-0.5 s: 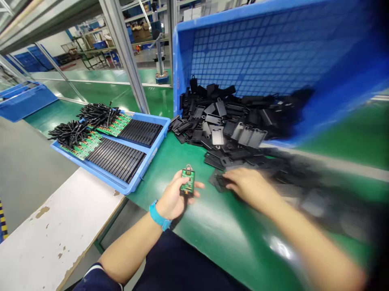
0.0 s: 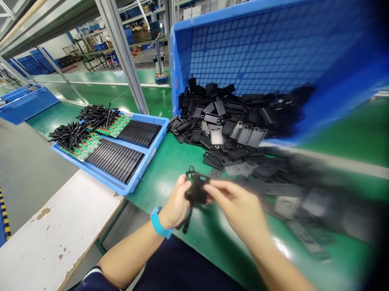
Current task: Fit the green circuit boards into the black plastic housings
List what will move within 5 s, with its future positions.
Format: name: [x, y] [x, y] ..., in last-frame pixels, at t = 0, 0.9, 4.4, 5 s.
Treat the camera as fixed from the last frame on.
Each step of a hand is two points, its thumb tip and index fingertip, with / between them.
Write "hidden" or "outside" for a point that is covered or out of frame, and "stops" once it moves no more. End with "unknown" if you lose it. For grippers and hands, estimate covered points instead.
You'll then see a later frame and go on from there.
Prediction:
black housing base with loop: [193, 183] [226, 210] hidden hidden
black housing cover: [199, 188] [227, 214] hidden hidden
strip of green circuit boards with cables: hidden hidden [141, 167] [240, 199]
left hand: [192, 180]/[197, 179] [232, 215]/[225, 195] [148, 132]/[148, 137] [205, 188]/[215, 187]
right hand: [207, 187]/[205, 186] [245, 219]/[246, 222] unknown

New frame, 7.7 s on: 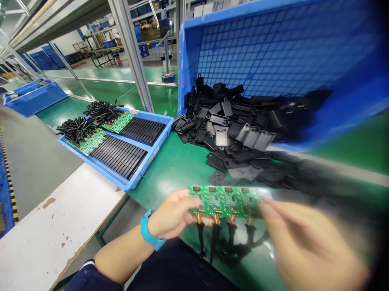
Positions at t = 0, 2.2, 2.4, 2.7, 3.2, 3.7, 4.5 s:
strip of green circuit boards with cables: [230, 202] [242, 216] [243, 217] [238, 216] [223, 216] [225, 216] [233, 216]
left hand: [206, 201]/[215, 201] [209, 210]/[220, 213] [209, 210]/[220, 214] [212, 214]/[224, 215] [210, 214]/[222, 214] stops

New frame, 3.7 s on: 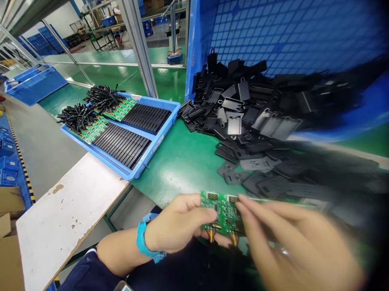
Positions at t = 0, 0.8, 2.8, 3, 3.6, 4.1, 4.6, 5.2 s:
strip of green circuit boards with cables: [240, 215] [250, 215] [266, 230] [264, 231] [265, 233] [262, 235] [265, 240] [259, 237]
left hand: [222, 211]/[237, 210] [220, 212]/[237, 213] [218, 217]/[234, 217] [220, 217]/[237, 220] [217, 218]/[230, 215] [211, 217]/[220, 209] [213, 215]/[220, 216] [215, 219]/[217, 210]
right hand: [243, 209]/[240, 197] [269, 223]/[264, 222] unknown

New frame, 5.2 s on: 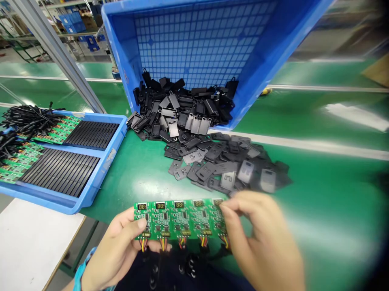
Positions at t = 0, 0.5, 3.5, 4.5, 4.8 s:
strip of green circuit boards with cables: [181, 219] [184, 217] [178, 202] [157, 187] [159, 185]
small green circuit board with cable: hidden hidden hidden [121, 176] [140, 185]
left hand: [151, 219]/[158, 209] [152, 213]/[162, 211] [157, 202]/[167, 202] [124, 176]/[128, 176] [141, 188]/[147, 185]
right hand: [228, 208]/[224, 209] [246, 198]/[245, 210] [194, 202]/[196, 173] [142, 176]/[145, 164] [142, 208]/[140, 206]

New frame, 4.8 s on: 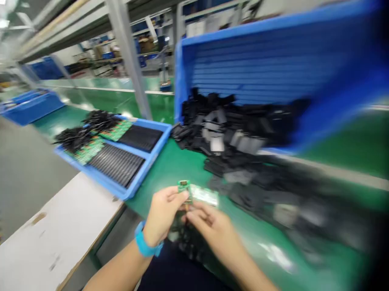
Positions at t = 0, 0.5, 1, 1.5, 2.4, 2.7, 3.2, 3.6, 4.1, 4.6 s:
strip of green circuit boards with cables: [204, 196] [201, 199] [198, 202] [198, 198] [173, 186] [174, 178] hidden hidden hidden hidden
small green circuit board with cable: [184, 191] hidden outside hidden hidden hidden hidden hidden hidden hidden
small green circuit board with cable: hidden hidden hidden hidden [217, 210] [217, 210] [214, 210] [241, 221] [227, 206] [227, 204]
black housing base with loop: hidden hidden hidden hidden hidden hidden hidden [189, 143] [219, 195] [222, 199]

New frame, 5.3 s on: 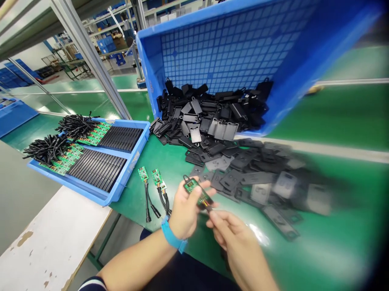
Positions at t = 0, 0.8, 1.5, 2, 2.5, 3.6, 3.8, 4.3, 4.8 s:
small green circuit board with cable: [198, 193] [177, 178] hidden hidden hidden hidden hidden hidden hidden
black housing base with loop: [197, 192] [176, 178] [200, 189] [213, 199] hidden hidden hidden hidden hidden
black housing cover: hidden [229, 179] [203, 192] [213, 201] hidden hidden hidden hidden hidden
small green circuit board with cable: [157, 176] [157, 176] [157, 176] [157, 176] [157, 176] [189, 186] [190, 183] [188, 190] [187, 193]
black housing base with loop: hidden hidden hidden hidden hidden [156, 166] [168, 184] [190, 189] [190, 193]
left hand: [200, 186]/[197, 180] [179, 174]/[180, 172] [198, 190]/[205, 181] [220, 215]/[214, 190] [169, 123]/[161, 115] [156, 167]/[151, 160] [166, 178]/[169, 178] [189, 191]/[192, 178] [192, 186]/[192, 184]
right hand: [211, 212]/[208, 221] [230, 183]/[219, 174] [205, 188]/[210, 192] [223, 205]/[219, 208] unknown

